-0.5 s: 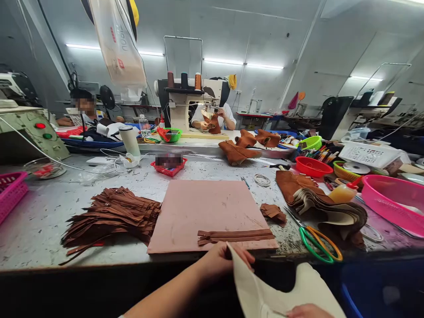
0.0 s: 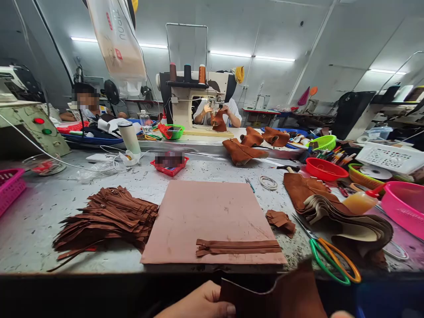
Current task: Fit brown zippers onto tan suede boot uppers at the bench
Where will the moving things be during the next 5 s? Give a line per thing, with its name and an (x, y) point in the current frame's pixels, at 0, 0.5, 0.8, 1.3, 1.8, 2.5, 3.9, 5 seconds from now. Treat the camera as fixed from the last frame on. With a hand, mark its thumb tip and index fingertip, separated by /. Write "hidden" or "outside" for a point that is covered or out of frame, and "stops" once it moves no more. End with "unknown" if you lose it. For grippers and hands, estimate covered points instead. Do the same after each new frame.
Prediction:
tan suede boot upper: (275, 299) (237, 299) (230, 293) (226, 271) (225, 270) (224, 266) (247, 272) (253, 271)
left hand: (235, 312)/outside (212, 292)/(221, 302) (203, 291)/(215, 295) (202, 268)/(206, 272) (205, 263)/(207, 268) (203, 263)/(208, 264) (244, 292)/(236, 253) (257, 295)/(253, 256)

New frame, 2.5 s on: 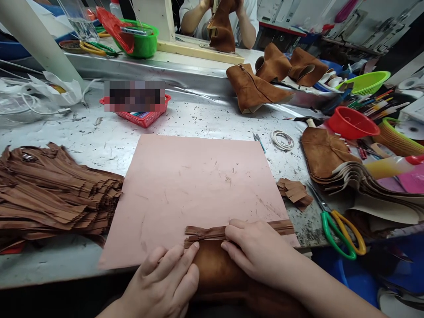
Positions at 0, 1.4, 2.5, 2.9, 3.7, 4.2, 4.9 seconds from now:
brown zipper: (237, 231) (227, 226) (228, 224) (228, 222) (227, 219) (225, 223) (225, 219)
tan suede boot upper: (222, 274) (251, 272) (258, 267) (265, 268) (276, 280) (254, 272) (267, 269)
green and orange handled scissors: (337, 225) (337, 225) (337, 225) (337, 225) (337, 225) (339, 241) (303, 270)
left hand: (190, 279)/(197, 268) (248, 299)/(235, 243) (262, 295)/(258, 244) (283, 300)/(260, 248) (276, 246)/(283, 223) (272, 247)/(276, 226) (269, 238)/(275, 229)
right hand: (224, 242)/(231, 248) (243, 229)/(247, 235) (276, 231)/(276, 222) (277, 225)/(286, 229) (293, 242)/(277, 231) (337, 249)/(340, 223) (288, 268)/(277, 248)

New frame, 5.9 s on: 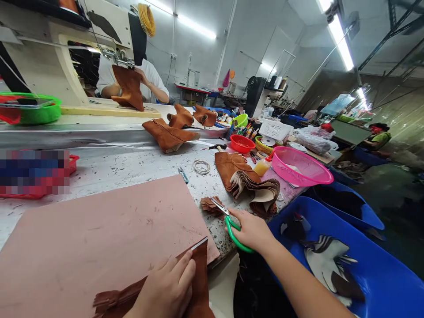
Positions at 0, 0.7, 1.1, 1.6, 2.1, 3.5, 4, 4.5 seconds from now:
brown zipper: (149, 279) (149, 289) (144, 298) (142, 303) (142, 303) outside hidden hidden
tan suede boot upper: (195, 296) (189, 313) outside outside outside outside (195, 317) (93, 195)
green and orange handled scissors: (233, 225) (243, 219) (250, 229) stops
left hand: (184, 272)/(196, 265) (194, 262)/(198, 265) (194, 260)/(202, 263) (192, 266)/(200, 271) (195, 263)/(199, 274) (185, 300)/(201, 296) outside unknown
right hand: (228, 225)/(225, 213) (235, 226)/(230, 217) (204, 255)/(200, 257) (201, 259)/(196, 266) (203, 259)/(197, 268) unknown

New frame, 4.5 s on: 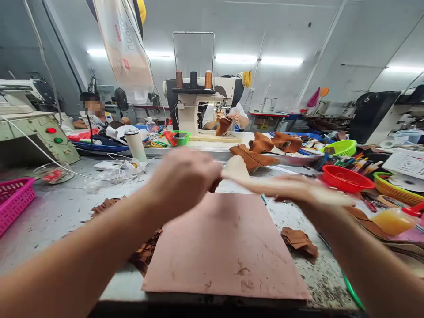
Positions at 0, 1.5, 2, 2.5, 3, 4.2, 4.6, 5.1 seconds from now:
brown zipper: hidden (256, 242) (231, 254) (229, 252) (230, 253) (230, 253) (227, 254) (232, 261)
tan suede boot upper: (255, 179) (241, 236) (236, 239) (234, 238) (235, 241) (236, 235) (233, 236) (238, 252)
left hand: (210, 179)/(210, 185) (223, 233)/(233, 232) (215, 300)/(216, 279) (211, 294)/(212, 277) (214, 307)/(212, 280) (230, 289)/(232, 270) (230, 288)/(228, 270) (224, 291)/(228, 272)
right hand: (271, 192)/(266, 186) (228, 227)/(224, 242) (215, 246)/(221, 250) (212, 251)/(213, 255) (211, 252)/(211, 254) (223, 243)/(233, 238) (235, 243)/(230, 242) (245, 251)/(245, 250)

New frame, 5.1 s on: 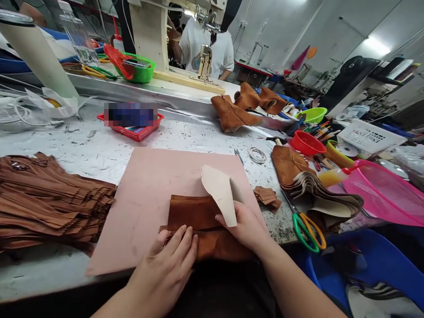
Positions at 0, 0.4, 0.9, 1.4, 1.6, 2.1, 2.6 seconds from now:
brown zipper: (204, 231) (202, 231) (190, 233) (199, 234) (196, 230) (200, 228) (197, 227)
left hand: (194, 261)/(198, 240) (211, 278)/(210, 238) (224, 251)/(231, 233) (212, 263)/(214, 241) (212, 260)/(216, 241) (214, 265)/(219, 241) (228, 271)/(228, 241)
right hand: (218, 217)/(218, 215) (226, 218)/(222, 220) (210, 219)/(216, 188) (235, 220)/(230, 209) (236, 217)/(232, 207) stops

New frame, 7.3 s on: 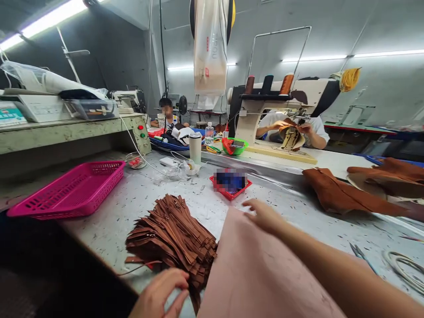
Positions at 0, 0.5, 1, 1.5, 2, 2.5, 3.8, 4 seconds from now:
brown zipper: hidden hidden hidden hidden (169, 230) (253, 269) (248, 222) (248, 222)
left hand: (179, 276)/(182, 276) (163, 252)/(167, 242) (163, 254)/(165, 244) (163, 257)/(164, 246) (163, 254)/(164, 248) (163, 250)/(166, 243) (166, 246)/(171, 234) (165, 247)/(172, 234)
right hand: (249, 212)/(244, 207) (176, 220)/(175, 215) (170, 226)/(172, 223) (167, 229)/(170, 229) (171, 231)/(172, 222) (251, 266)/(250, 262) (170, 224)/(171, 223) (166, 220)/(165, 214)

